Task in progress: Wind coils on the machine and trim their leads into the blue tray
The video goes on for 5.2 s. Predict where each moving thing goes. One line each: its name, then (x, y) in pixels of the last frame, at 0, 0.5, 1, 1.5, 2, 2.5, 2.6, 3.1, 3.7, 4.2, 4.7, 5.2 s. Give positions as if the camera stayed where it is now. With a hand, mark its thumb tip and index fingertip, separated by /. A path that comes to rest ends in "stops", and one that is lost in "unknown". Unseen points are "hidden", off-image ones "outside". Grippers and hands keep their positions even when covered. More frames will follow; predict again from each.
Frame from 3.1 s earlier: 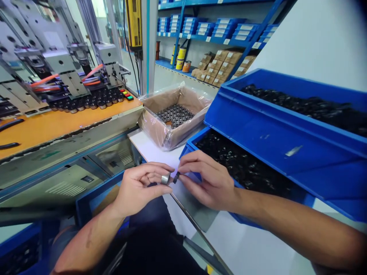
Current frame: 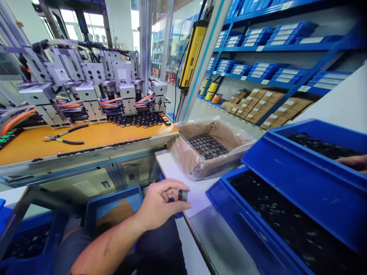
silver metal stator core: (184, 196) (184, 193) (219, 210) (213, 212) (220, 216) (222, 216) (224, 213) (224, 214) (222, 210) (216, 207) hidden hidden
black plastic end cap: (180, 195) (180, 193) (213, 209) (209, 210) hidden hidden hidden hidden hidden hidden hidden hidden
black plastic end cap: hidden (275, 171) (228, 214) (220, 215) (223, 212) (222, 211) (224, 208) (225, 210) (221, 204) (216, 203) hidden hidden
left hand: (196, 211)/(189, 192) (193, 207)/(188, 187) (225, 231)/(224, 204) (223, 233)/(220, 204) (233, 240)/(224, 205) (233, 235)/(228, 207) (231, 229)/(228, 202) (223, 223)/(229, 208) (214, 209)/(219, 195) (215, 212)/(220, 203) (137, 125)/(134, 127) (168, 129)/(167, 124)

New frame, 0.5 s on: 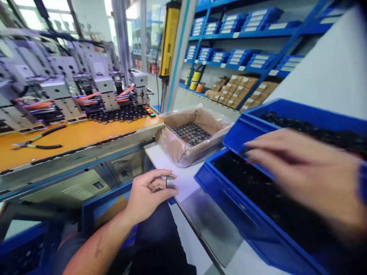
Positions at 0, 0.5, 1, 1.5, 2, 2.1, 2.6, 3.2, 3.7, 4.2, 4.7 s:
silver metal stator core: (170, 183) (203, 193) (197, 195) (203, 198) (205, 198) (206, 194) (207, 196) (204, 192) (199, 190) hidden hidden
black plastic end cap: (166, 183) (197, 193) (194, 194) hidden hidden hidden hidden hidden hidden hidden hidden
black plastic end cap: (246, 150) (210, 195) (203, 197) (205, 194) (205, 193) (206, 190) (207, 192) (204, 187) (200, 186) hidden hidden
left hand: (179, 194)/(173, 176) (209, 211)/(207, 186) (207, 212)/(203, 187) (215, 217)/(206, 187) (215, 213)/(210, 188) (212, 207)/(209, 184) (206, 204)/(210, 189) (198, 192)/(203, 179) (199, 195)/(203, 186) (121, 121)/(118, 123) (152, 122)/(151, 117)
right hand: (231, 165)/(229, 163) (216, 193)/(209, 190) (209, 200)/(206, 193) (211, 205)/(208, 195) (212, 204)/(209, 197) (210, 202)/(210, 194) (213, 199)/(208, 192) (211, 194)/(208, 185) (206, 192)/(201, 185) (205, 213)/(193, 210) (223, 170)/(224, 179)

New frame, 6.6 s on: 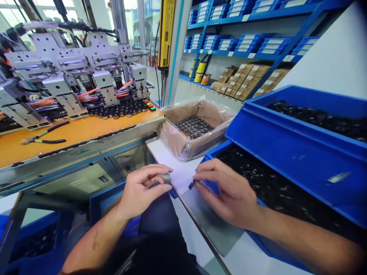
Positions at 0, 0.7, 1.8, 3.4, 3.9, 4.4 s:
silver metal stator core: (166, 178) (190, 188) (190, 184) (166, 184) (163, 179) (161, 177)
black plastic end cap: (192, 184) (197, 188) (195, 185) (164, 184) (160, 179) (158, 177)
left hand: (171, 188)/(170, 171) (196, 205)/(193, 181) (200, 200)/(193, 176) (178, 197)/(171, 173) (169, 200)/(169, 171) (171, 190)/(169, 171)
right hand: (198, 180)/(192, 179) (202, 185)/(199, 183) (198, 189)/(194, 180) unknown

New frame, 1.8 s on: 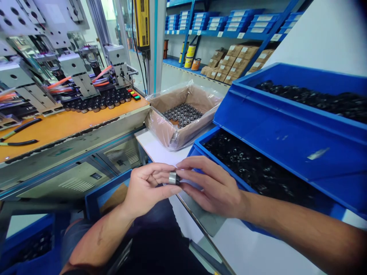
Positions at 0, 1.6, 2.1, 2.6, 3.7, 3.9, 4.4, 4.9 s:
silver metal stator core: (173, 178) (150, 180) (148, 175) (144, 173) (170, 179) (169, 179) (170, 180) (177, 185)
black plastic end cap: (178, 179) (148, 180) (145, 175) (141, 174) (166, 179) (165, 179) (167, 180) hidden
black plastic end cap: hidden hidden hidden (185, 150) (175, 180) (175, 180) (176, 182) (178, 180)
left hand: (183, 194)/(176, 169) (161, 193)/(155, 167) (153, 196)/(155, 165) (153, 186)/(152, 166) (180, 194)/(174, 170) (180, 193)/(175, 172) (181, 197)/(175, 172) (187, 197)/(182, 177)

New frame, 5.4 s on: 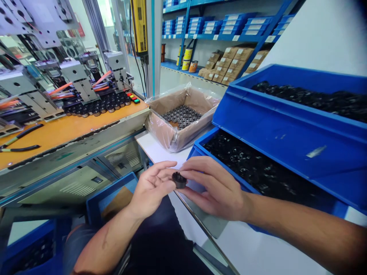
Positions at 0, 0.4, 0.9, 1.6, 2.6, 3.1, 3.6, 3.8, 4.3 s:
black-handled cutting pliers: (17, 142) (17, 142) (17, 142) (17, 142) (17, 142) (17, 142) (5, 159) outside outside
left hand: (177, 186)/(178, 166) (177, 188)/(181, 172) (175, 184)/(178, 172) (88, 129)/(89, 125) (124, 226)/(123, 226) (120, 224)/(120, 223) (60, 205)/(67, 210) outside/(15, 196) outside
right hand: (181, 186)/(180, 177) (182, 182)/(179, 175) (180, 180)/(177, 173) (181, 185)/(172, 177) (76, 219)/(62, 210) (26, 168)/(10, 148) (25, 161)/(15, 156) outside outside

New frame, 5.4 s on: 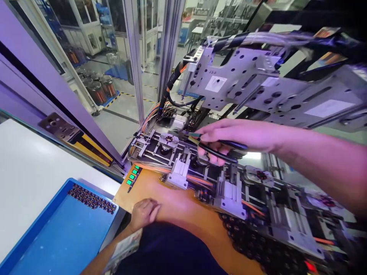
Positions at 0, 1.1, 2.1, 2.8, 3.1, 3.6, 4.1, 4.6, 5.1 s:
black-handled cutting pliers: (213, 146) (190, 139) (253, 156) (249, 157) (303, 161) (346, 184) (339, 185) outside outside
left hand: (158, 206)/(158, 205) (156, 206)/(156, 202) (156, 203)/(156, 200) (157, 202)/(156, 201) (157, 203)/(156, 202) (160, 202)/(158, 200) stops
right hand: (196, 141)/(198, 152) (174, 135)/(179, 144) (230, 153)/(239, 163) (228, 155)/(235, 164) (272, 156)/(275, 169) (304, 176)/(329, 192) (302, 175)/(319, 192) outside/(342, 184) outside

